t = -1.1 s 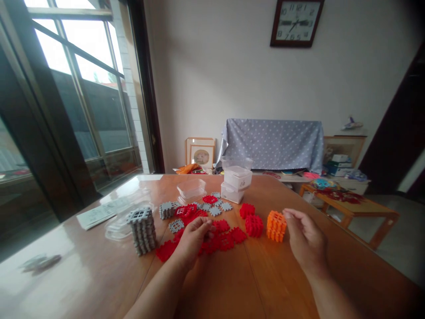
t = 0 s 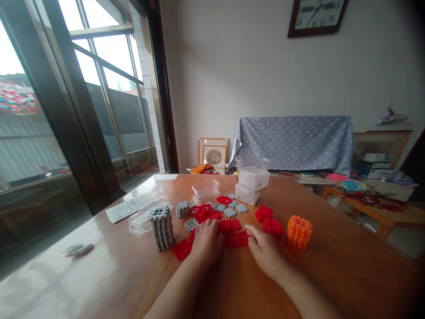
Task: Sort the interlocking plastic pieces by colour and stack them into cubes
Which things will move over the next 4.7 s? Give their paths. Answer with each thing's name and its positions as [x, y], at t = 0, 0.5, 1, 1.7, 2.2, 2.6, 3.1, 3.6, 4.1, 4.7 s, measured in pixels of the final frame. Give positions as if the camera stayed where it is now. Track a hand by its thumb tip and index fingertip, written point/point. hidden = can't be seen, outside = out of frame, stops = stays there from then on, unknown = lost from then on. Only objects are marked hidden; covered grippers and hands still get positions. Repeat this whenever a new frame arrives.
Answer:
left hand: [220, 237]/[222, 226] [232, 233]/[233, 223] [237, 226]/[238, 216] [242, 214]/[243, 209] [244, 212]/[243, 208] [242, 216]/[242, 209] [239, 215]/[242, 210] [239, 226]/[237, 217] [244, 223]/[243, 213] [243, 229]/[243, 219]
right hand: [250, 238]/[243, 227] [246, 240]/[241, 243] [240, 252]/[243, 261] [238, 246]/[237, 258] [240, 249]/[236, 255] [239, 250]/[236, 257] [237, 252]/[236, 259] [236, 253]/[237, 261] [238, 249]/[237, 257] [238, 249]/[237, 257]

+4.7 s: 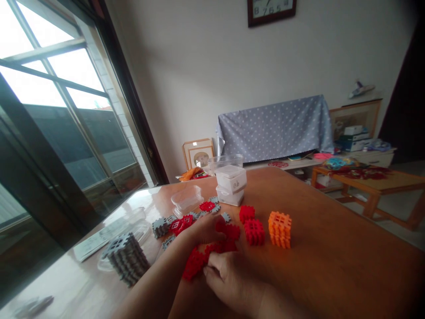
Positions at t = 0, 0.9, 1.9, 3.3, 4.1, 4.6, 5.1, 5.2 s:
small red toothed piece: [207, 206] [207, 206] [207, 206] [207, 206] [207, 206] [207, 206] [199, 209] [200, 209]
left hand: [223, 238]/[224, 226] [205, 240]/[208, 235] [180, 237]/[185, 228] [190, 239]/[185, 234] [180, 247]/[183, 248] [180, 249]/[185, 247] [177, 243]/[179, 245] [178, 243]/[180, 243]
right hand: [209, 270]/[210, 279] [222, 247]/[220, 227] [217, 247]/[216, 233] [188, 230]/[186, 227] [175, 221]/[172, 220] [182, 230]/[180, 232] [197, 208]/[197, 210] [198, 205]/[200, 206]

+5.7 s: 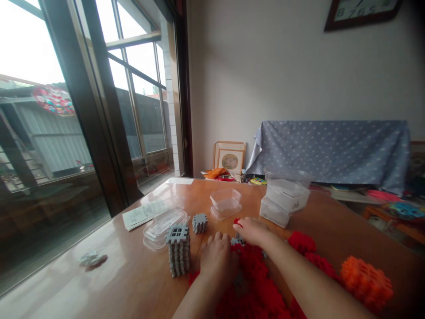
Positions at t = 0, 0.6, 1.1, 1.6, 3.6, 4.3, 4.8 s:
small red toothed piece: [237, 222] [238, 225] [241, 237] stops
left hand: [231, 252]/[230, 249] [233, 253]/[233, 250] [235, 251]/[234, 252] [244, 261]/[242, 260] [272, 261]/[267, 250] [272, 272]/[271, 246] [272, 265]/[273, 245]
right hand: [235, 224]/[241, 229] [241, 224]/[238, 225] [254, 232]/[248, 227] [266, 259]/[259, 243] [294, 261]/[287, 250] [292, 261]/[286, 249] [315, 258]/[304, 255]

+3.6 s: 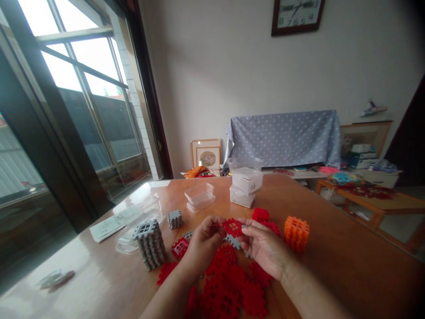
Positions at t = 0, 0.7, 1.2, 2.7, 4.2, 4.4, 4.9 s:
red lattice piece: [232, 228] [234, 227] [238, 226] [274, 222] [278, 227] hidden hidden
left hand: [225, 234]/[223, 226] [229, 243]/[228, 223] [230, 238]/[230, 222] [266, 235]/[267, 223] [241, 225]/[245, 217] [236, 236]/[237, 225] [241, 252]/[240, 233]
right hand: [242, 229]/[239, 223] [241, 230]/[240, 223] [251, 222]/[247, 222] [324, 201]/[311, 199] [294, 200]/[286, 203] [275, 206]/[270, 215] [261, 215]/[259, 223]

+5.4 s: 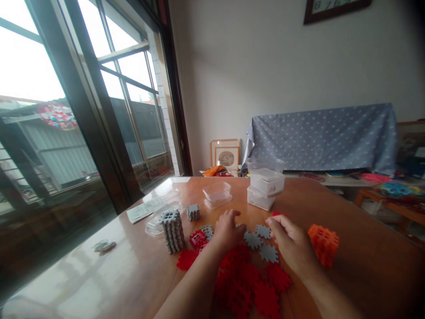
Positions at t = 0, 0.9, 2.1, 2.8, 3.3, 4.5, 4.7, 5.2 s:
short grey stack of pieces: [193, 212] [193, 212] [202, 219] [212, 223] stops
left hand: [244, 228]/[241, 216] [197, 221]/[201, 219] [192, 217]/[197, 216] [195, 218]/[200, 217] [195, 213]/[208, 215] [198, 209]/[208, 209] [196, 209]/[206, 211] [199, 209]/[208, 208]
right hand: [270, 221]/[267, 229] [200, 220]/[195, 200] [205, 229]/[201, 219] [212, 236]/[205, 210] [222, 226]/[217, 220] [254, 232]/[259, 228] [253, 243]/[256, 231] [248, 242]/[250, 238]

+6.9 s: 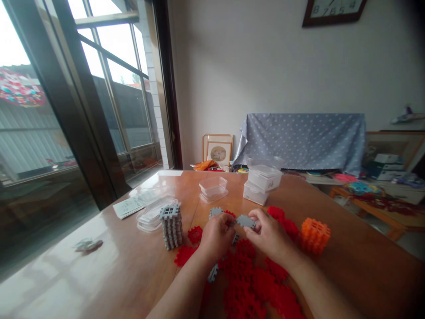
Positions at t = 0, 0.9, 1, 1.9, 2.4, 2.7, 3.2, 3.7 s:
flat grey toothed piece: [246, 222] [251, 219] [251, 219] [238, 216] [240, 217] [220, 207] [217, 211] hidden
left hand: [232, 232]/[237, 226] [245, 231]/[241, 228] [246, 234]/[243, 232] [235, 221]/[228, 214] [241, 229]/[235, 216] [222, 216]/[216, 204] [216, 218]/[211, 208] unknown
right hand: [249, 228]/[250, 218] [256, 215]/[256, 214] [255, 215]/[256, 215] [248, 220]/[246, 214] [249, 217]/[248, 214] [251, 214]/[250, 212] [251, 216]/[249, 214] [252, 220]/[250, 221]

